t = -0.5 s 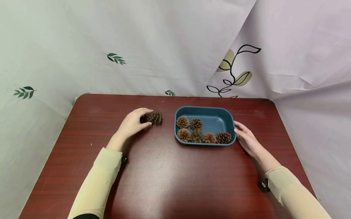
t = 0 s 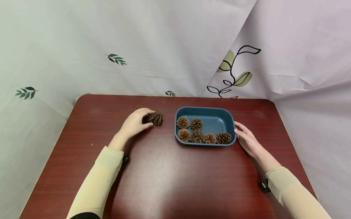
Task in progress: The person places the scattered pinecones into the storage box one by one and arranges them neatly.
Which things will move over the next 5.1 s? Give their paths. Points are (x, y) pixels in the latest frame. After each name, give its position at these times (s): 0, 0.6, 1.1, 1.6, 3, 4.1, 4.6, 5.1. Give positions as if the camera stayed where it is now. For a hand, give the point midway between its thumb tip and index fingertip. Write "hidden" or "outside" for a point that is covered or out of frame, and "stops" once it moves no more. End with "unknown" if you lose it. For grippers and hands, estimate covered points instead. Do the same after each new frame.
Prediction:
large dark brown pinecone: (155, 119) (156, 119) (157, 119) (157, 119) (165, 111) (187, 109) (196, 111) (206, 115)
left hand: (150, 118) (152, 118) (152, 119) (152, 118) (160, 110) (182, 108) (192, 110) (203, 114)

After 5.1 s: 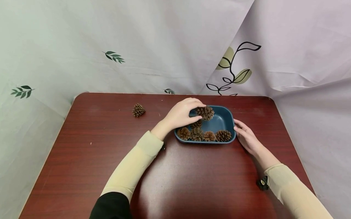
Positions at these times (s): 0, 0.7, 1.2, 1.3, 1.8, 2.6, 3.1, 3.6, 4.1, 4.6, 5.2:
large dark brown pinecone: (206, 113) (211, 117) (209, 121) stops
left hand: (202, 112) (210, 117) (210, 121) (209, 121) (210, 123) (210, 122) (209, 121) (206, 119) (197, 115) (186, 111) (170, 108)

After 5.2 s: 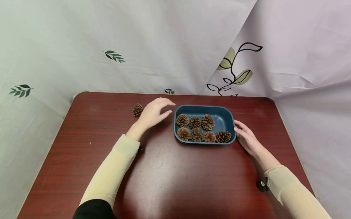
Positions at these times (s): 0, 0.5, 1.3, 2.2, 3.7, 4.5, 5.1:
small brown pinecone: (138, 109) (138, 109) (138, 109) (138, 109) (139, 110) (141, 108) (147, 107)
left hand: (171, 108) (159, 107) (140, 107) (130, 107) (131, 110) (133, 108) (140, 107)

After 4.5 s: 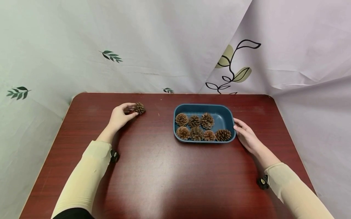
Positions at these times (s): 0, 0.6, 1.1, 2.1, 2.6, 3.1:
small brown pinecone: (139, 108) (145, 107) (152, 105) (167, 101) (178, 100) hidden
left hand: (132, 109) (139, 107) (146, 106) (160, 102) (172, 100) unknown

